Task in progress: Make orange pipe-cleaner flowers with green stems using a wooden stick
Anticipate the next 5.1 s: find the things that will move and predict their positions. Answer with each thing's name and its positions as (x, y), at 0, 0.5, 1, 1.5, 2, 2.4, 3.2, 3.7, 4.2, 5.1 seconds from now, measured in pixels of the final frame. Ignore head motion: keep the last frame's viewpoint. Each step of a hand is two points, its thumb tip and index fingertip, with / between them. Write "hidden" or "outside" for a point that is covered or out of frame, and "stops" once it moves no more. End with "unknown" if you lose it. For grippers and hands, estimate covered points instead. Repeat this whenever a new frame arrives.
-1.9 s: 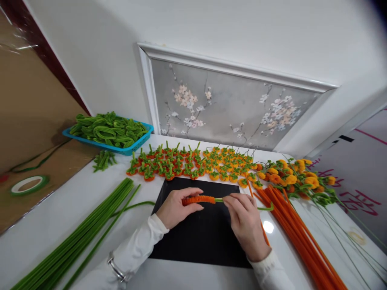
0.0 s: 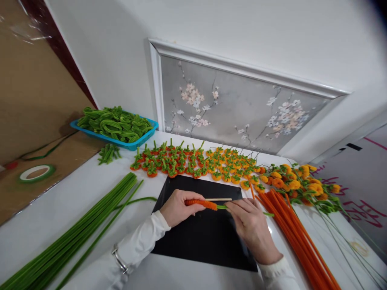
orange pipe-cleaner coil flower with green stem: (203, 203) (204, 203) (211, 203) (209, 203) (209, 206) (209, 202) (214, 199) (206, 181) (208, 191) (201, 185)
left hand: (204, 206)/(206, 202) (205, 207)/(207, 203) (203, 204)/(206, 198) (202, 205)/(207, 202) (203, 206)/(208, 203) (203, 204)/(207, 202) (205, 204)/(211, 194) (195, 191)/(196, 177) (209, 207)/(214, 197) (202, 195)/(202, 187)
right hand: (232, 207)/(224, 206) (228, 208)/(223, 209) (231, 206)/(225, 200) (234, 206)/(226, 206) (226, 209)/(219, 204) (233, 206)/(226, 205) (233, 203)/(229, 200) (232, 208)/(221, 194) (227, 213)/(216, 207) (221, 211)/(218, 212)

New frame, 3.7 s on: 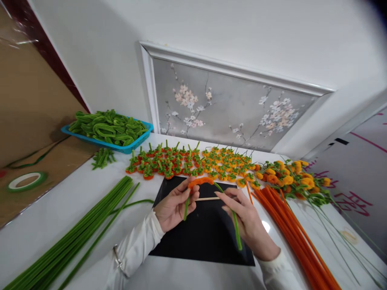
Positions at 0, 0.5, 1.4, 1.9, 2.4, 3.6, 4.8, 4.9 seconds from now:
orange pipe-cleaner coil flower with green stem: (202, 181) (204, 191) (197, 185) (198, 185) (202, 190) (207, 195) (212, 214) (212, 215)
left hand: (191, 191)/(192, 177) (206, 206)/(210, 197) (198, 195)/(198, 188) (200, 198)/(200, 190) (206, 202)/(208, 195) (205, 200)/(204, 197) (211, 213)/(213, 213) (211, 212)/(212, 212)
right hand: (228, 206)/(217, 193) (223, 212)/(211, 206) (217, 210)/(214, 211) (218, 210)/(215, 213) (216, 207)/(212, 208) (214, 211)/(210, 209) (220, 205)/(222, 212) (224, 202)/(226, 208)

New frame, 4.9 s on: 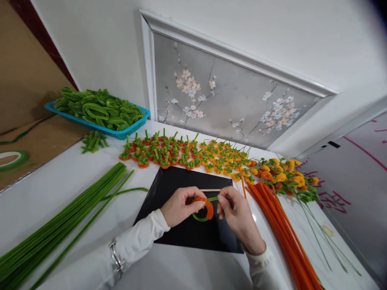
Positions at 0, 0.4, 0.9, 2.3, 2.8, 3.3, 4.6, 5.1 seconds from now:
orange pipe-cleaner coil flower with green stem: (206, 206) (198, 199) (201, 203) (207, 195) (207, 194) (206, 195) (200, 207) (200, 206)
left hand: (205, 203)/(206, 203) (203, 193)/(202, 193) (208, 216)/(212, 195) (196, 196)/(203, 192) (201, 195)/(204, 202) (200, 199)/(207, 201) (208, 202)/(206, 204) (208, 200)/(204, 202)
right hand: (219, 195)/(220, 200) (232, 195)/(232, 199) (213, 199)/(209, 201) (213, 199)/(212, 193) (210, 200)/(212, 202) (212, 199)/(210, 195) (213, 201)/(215, 209) (217, 200)/(219, 208)

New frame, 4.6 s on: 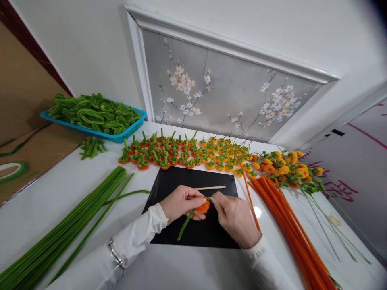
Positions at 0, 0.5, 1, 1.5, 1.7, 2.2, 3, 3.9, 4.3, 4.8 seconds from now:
orange pipe-cleaner coil flower with green stem: (203, 206) (202, 205) (200, 198) (201, 195) (203, 197) (206, 199) (211, 206) (207, 195) (204, 194) (204, 201)
left hand: (210, 201)/(209, 202) (209, 199)/(206, 201) (206, 206)/(210, 196) (205, 202)/(208, 193) (208, 206)/(211, 191) (206, 206)/(210, 194) (210, 208)/(218, 201) (211, 197)/(211, 194) (211, 193)/(212, 193) (209, 191)/(208, 194)
right hand: (215, 199)/(217, 207) (219, 197)/(222, 206) (217, 199)/(219, 208) (223, 197)/(220, 199) (216, 200)/(209, 194) (217, 200)/(208, 192) (216, 211)/(214, 200) (220, 201)/(212, 199) (212, 204)/(203, 205) (219, 202)/(204, 194)

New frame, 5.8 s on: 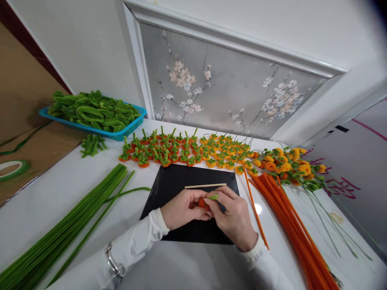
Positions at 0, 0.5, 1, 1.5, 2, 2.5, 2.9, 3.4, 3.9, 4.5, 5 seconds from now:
orange pipe-cleaner coil flower with green stem: (204, 203) (203, 201) (206, 200) (205, 199) (208, 193) (213, 197) (209, 207) (201, 194) (205, 199) (205, 201) (204, 198)
left hand: (214, 215)/(218, 209) (216, 211)/(216, 205) (209, 205)/(215, 190) (209, 197)/(212, 192) (200, 203)/(217, 196) (208, 199)/(209, 186) (203, 205)/(212, 206) (201, 193)/(204, 186) (207, 196)/(207, 194) (207, 197)/(205, 196) (206, 193)/(204, 191)
right hand: (211, 199)/(206, 200) (211, 206)/(202, 206) (215, 197)/(206, 195) (212, 200)/(204, 198) (209, 196)/(209, 198) (217, 196)/(215, 195) (210, 205)/(212, 204) (218, 191)/(219, 190) (210, 198)/(208, 198) (214, 195)/(211, 193) (206, 201)/(205, 196)

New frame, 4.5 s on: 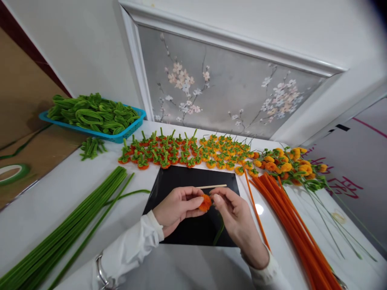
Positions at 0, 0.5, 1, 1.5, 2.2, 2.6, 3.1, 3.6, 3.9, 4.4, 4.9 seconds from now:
orange pipe-cleaner coil flower with green stem: (205, 203) (204, 200) (204, 199) (202, 194) (202, 197) (202, 193) (205, 194) (203, 198) (206, 203) stops
left hand: (207, 199)/(206, 198) (206, 195)/(204, 193) (206, 193)/(204, 192) (202, 189)/(203, 188) (203, 196)/(207, 189) (207, 195)/(209, 187) (206, 192)/(209, 190) (214, 207)/(217, 201) (216, 215)/(216, 217) (214, 208)/(213, 215) (208, 207)/(210, 203)
right hand: (214, 197)/(211, 195) (207, 203)/(205, 198) (210, 200)/(205, 195) (222, 196)/(216, 190) (221, 199)/(215, 206) (214, 201)/(213, 214) (210, 204)/(213, 221) (215, 203)/(202, 198) (215, 201)/(206, 202) (217, 201)/(211, 197) (212, 205)/(209, 201)

